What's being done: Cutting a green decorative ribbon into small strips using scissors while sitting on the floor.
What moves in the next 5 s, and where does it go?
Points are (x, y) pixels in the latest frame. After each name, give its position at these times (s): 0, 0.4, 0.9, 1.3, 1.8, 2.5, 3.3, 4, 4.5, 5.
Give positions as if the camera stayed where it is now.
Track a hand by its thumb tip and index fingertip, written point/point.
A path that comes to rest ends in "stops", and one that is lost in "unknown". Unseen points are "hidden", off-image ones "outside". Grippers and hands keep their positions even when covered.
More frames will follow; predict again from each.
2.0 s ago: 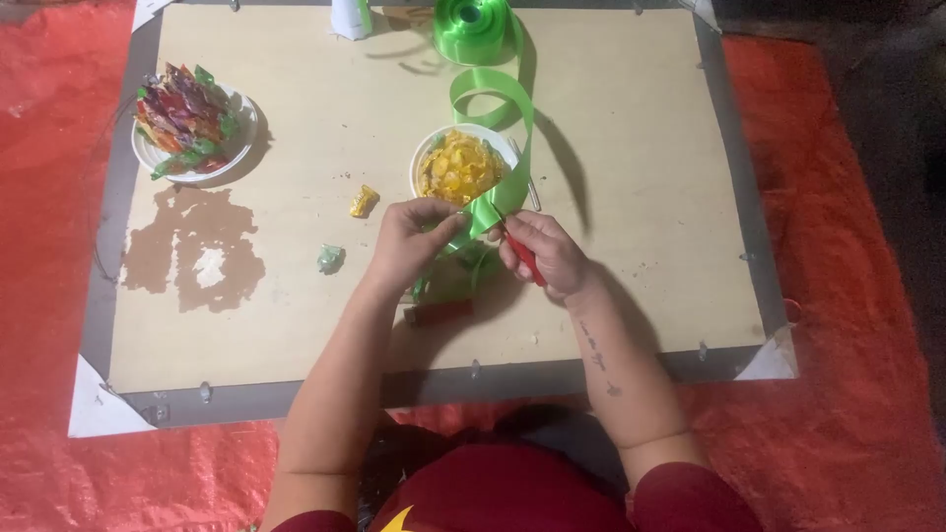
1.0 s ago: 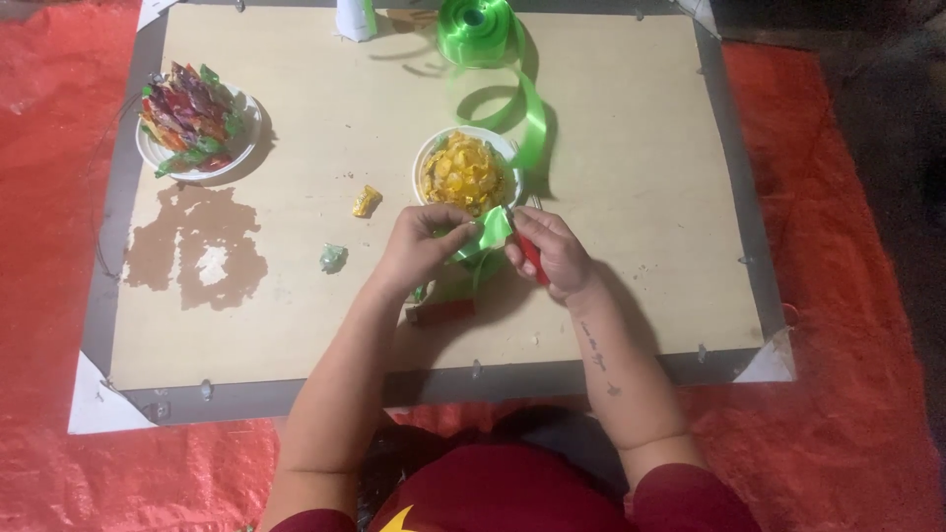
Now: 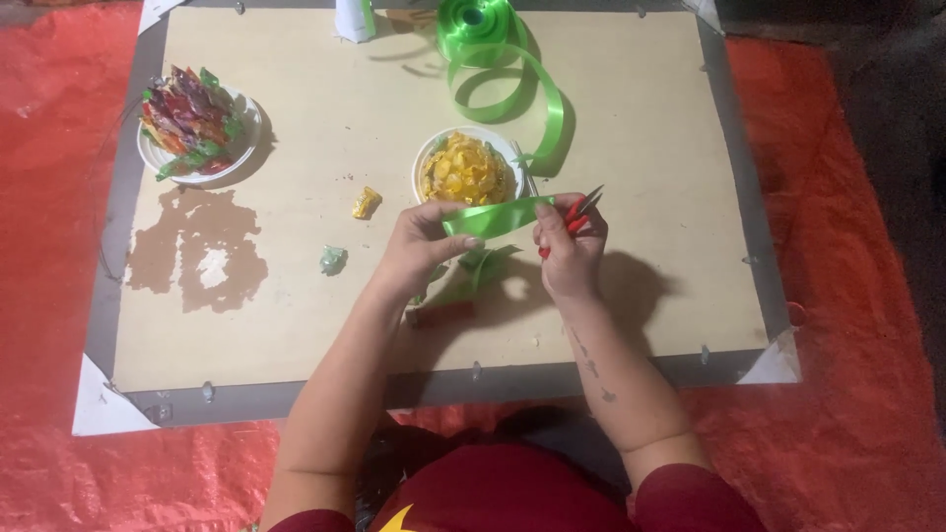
red-handled thread snips: (573, 219) (567, 224) (561, 225) (531, 236) (512, 240) (502, 243) (498, 249) stops
long green ribbon piece: (495, 217) (482, 212) (476, 210) (452, 212) (445, 214) (441, 219) stops
left hand: (485, 248)/(478, 215) (462, 216)/(459, 210) (449, 214)/(447, 209) (421, 194)/(427, 195) (412, 186)/(429, 173) (410, 187)/(429, 177) stops
right hand: (541, 203)/(541, 208) (530, 211)/(530, 215) (520, 215)/(523, 213) (493, 234)/(497, 231) (473, 243)/(480, 241) (454, 240)/(462, 238) (454, 253)/(465, 252) (452, 253)/(465, 253) (455, 246)/(463, 248) (441, 256)/(460, 248)

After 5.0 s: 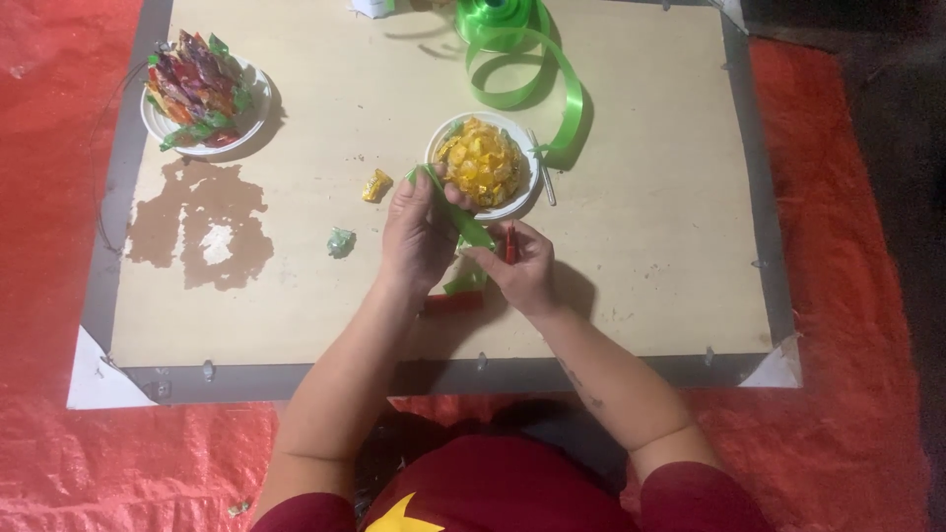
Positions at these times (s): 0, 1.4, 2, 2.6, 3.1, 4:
red-handled thread snips: (510, 244) (533, 246) (516, 265) (516, 265) (507, 267) (504, 277)
long green ribbon piece: (454, 211) (455, 241) (451, 248) (449, 256) (449, 261) (431, 283)
left hand: (422, 174)/(442, 170) (472, 209)/(486, 217) (470, 229)/(482, 233) (475, 238)/(481, 247) (479, 246)/(484, 256) (470, 268)/(475, 269)
right hand: (452, 247)/(471, 240) (532, 220)/(503, 224) (515, 243)/(486, 267) (514, 244)/(491, 274) (504, 247)/(490, 278) (493, 259)/(491, 299)

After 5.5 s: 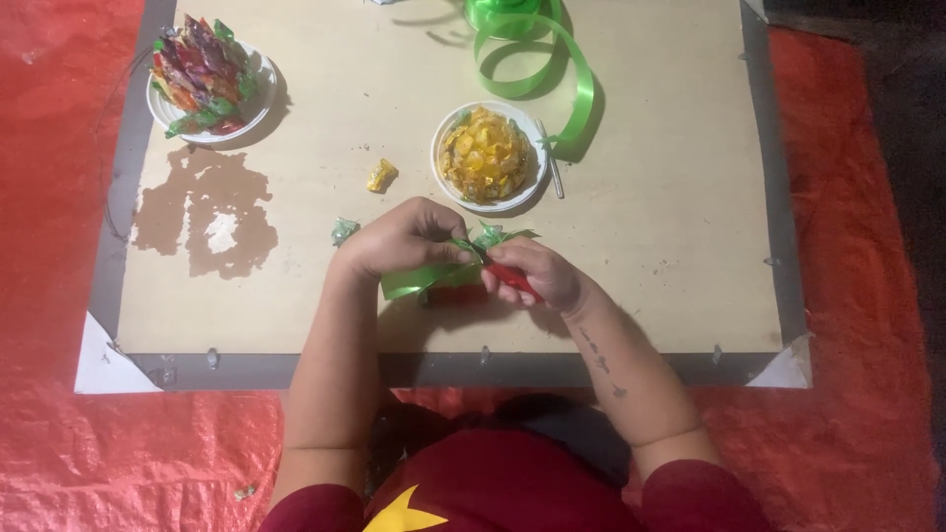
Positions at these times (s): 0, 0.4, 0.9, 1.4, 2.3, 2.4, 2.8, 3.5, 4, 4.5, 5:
red-handled thread snips: (504, 273) (503, 275) (503, 276) (588, 220) (632, 15) outside outside outside (577, 31) (564, 206) (469, 253)
long green ribbon piece: (427, 276) (425, 278) (426, 278) (400, 197) (390, 181) (390, 181) (393, 182) (385, 173) (384, 173) (403, 180) (427, 244)
green ribbon roll with loose end: (504, 9) (504, 9) (504, 9) (504, 9) outside outside outside outside outside outside outside
left hand: (470, 266)/(472, 260) (467, 269)/(470, 261) (467, 274)/(468, 266) (407, 153)/(404, 160) (388, 140)/(385, 156) (387, 141)/(386, 154) (391, 143)/(395, 154) (393, 139)/(392, 147) (388, 142)/(390, 141) (396, 132)/(389, 133) (432, 215)/(430, 218)
right hand: (490, 252)/(487, 292) (489, 256)/(487, 294) (486, 254)/(486, 295) (563, 200)/(564, 197) outside/(622, 26) outside outside outside (559, 42)/(571, 15) (533, 194)/(533, 188) (449, 270)/(436, 258)

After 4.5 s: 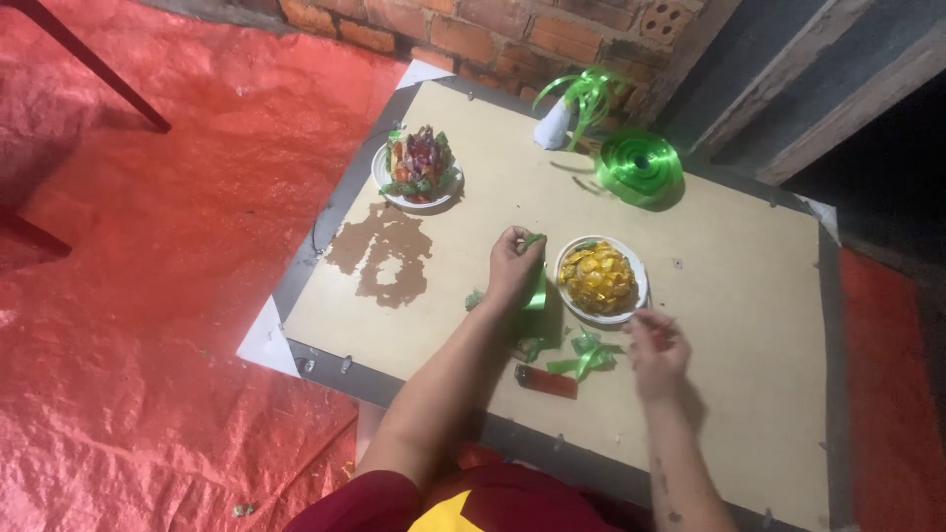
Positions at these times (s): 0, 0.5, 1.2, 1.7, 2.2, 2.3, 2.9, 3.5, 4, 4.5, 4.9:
red-handled thread snips: (658, 337) (575, 349) hidden hidden (679, 396) (685, 397) (634, 378) (611, 373) (609, 343) (579, 381) (577, 373)
long green ribbon piece: (535, 276) (545, 330) (538, 345) (567, 304) (570, 297) (570, 297) (519, 260) (542, 275) (573, 299) (559, 291) (566, 295)
short green ribbon piece: hidden hidden (590, 356) (648, 367) (617, 349) stops
left hand: (544, 242)/(537, 240) (559, 310)/(552, 312) (543, 341)/(552, 337) (569, 292)/(583, 284) (576, 297)/(573, 305) (581, 297)/(577, 299) (514, 258)/(518, 254) (541, 277)/(549, 274) (581, 327)/(583, 318) (556, 300)/(557, 297) (564, 312)/(567, 307)
right hand: (633, 319)/(635, 315) (556, 357)/(548, 344) (582, 343)/(584, 345) (645, 371)/(646, 369) (715, 363)/(692, 359) (723, 368)/(696, 356) (605, 364)/(608, 361) (578, 363)/(594, 350) (572, 336)/(584, 326) (578, 359)/(565, 343) (576, 349)/(555, 344)

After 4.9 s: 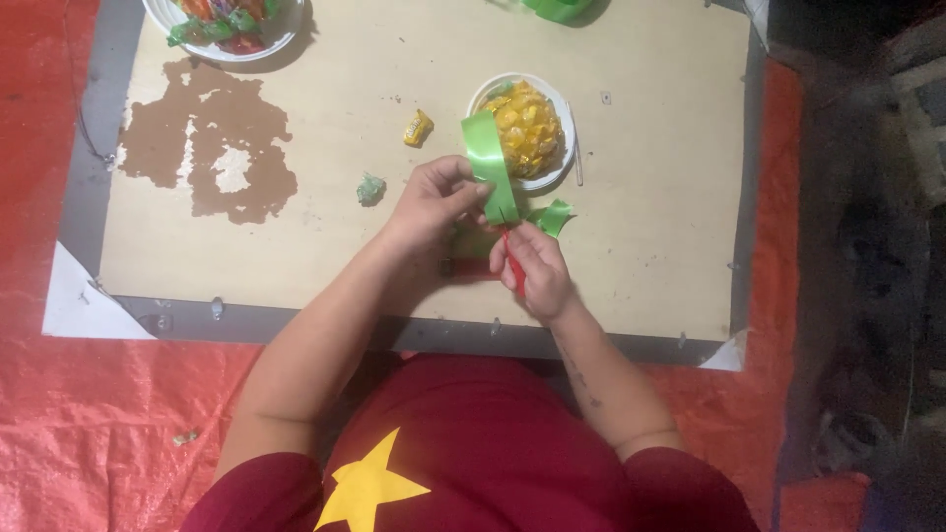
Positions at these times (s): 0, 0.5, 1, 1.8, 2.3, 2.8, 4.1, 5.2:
red-handled thread snips: (513, 259) (515, 259) (515, 263) (518, 265) (517, 265) (517, 269) (516, 272) (520, 276)
long green ribbon piece: (491, 168) (490, 169) (491, 168) (499, 180) (501, 185) (499, 184) (499, 196) (504, 210)
left hand: (491, 191)/(493, 185) (497, 196)/(499, 188) (499, 196)/(500, 188) (499, 207)/(499, 210) (499, 211)/(499, 216) (498, 205)/(501, 211) (502, 214)/(499, 221) (503, 223)/(507, 228)
right hand: (510, 231)/(484, 229) (512, 226)/(492, 243) (510, 227)/(496, 248) (514, 230)/(505, 248) (516, 229)/(507, 249) (513, 232)/(503, 248) (514, 236)/(498, 257) (513, 239)/(497, 255)

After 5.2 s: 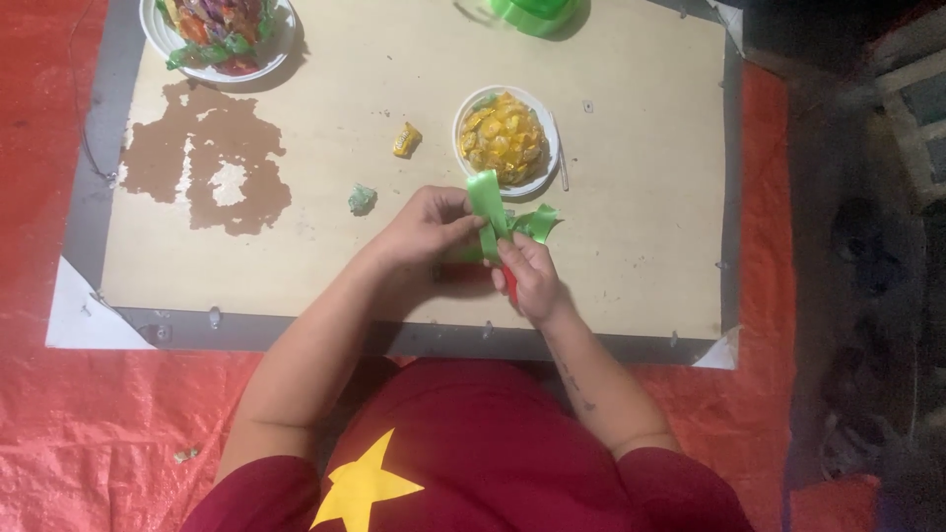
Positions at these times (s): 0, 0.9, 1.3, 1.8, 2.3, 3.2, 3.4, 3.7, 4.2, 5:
long green ribbon piece: (489, 211) (487, 217) (490, 225) (491, 225) (493, 232) (492, 240) (493, 242) (493, 245) (496, 251) (485, 245)

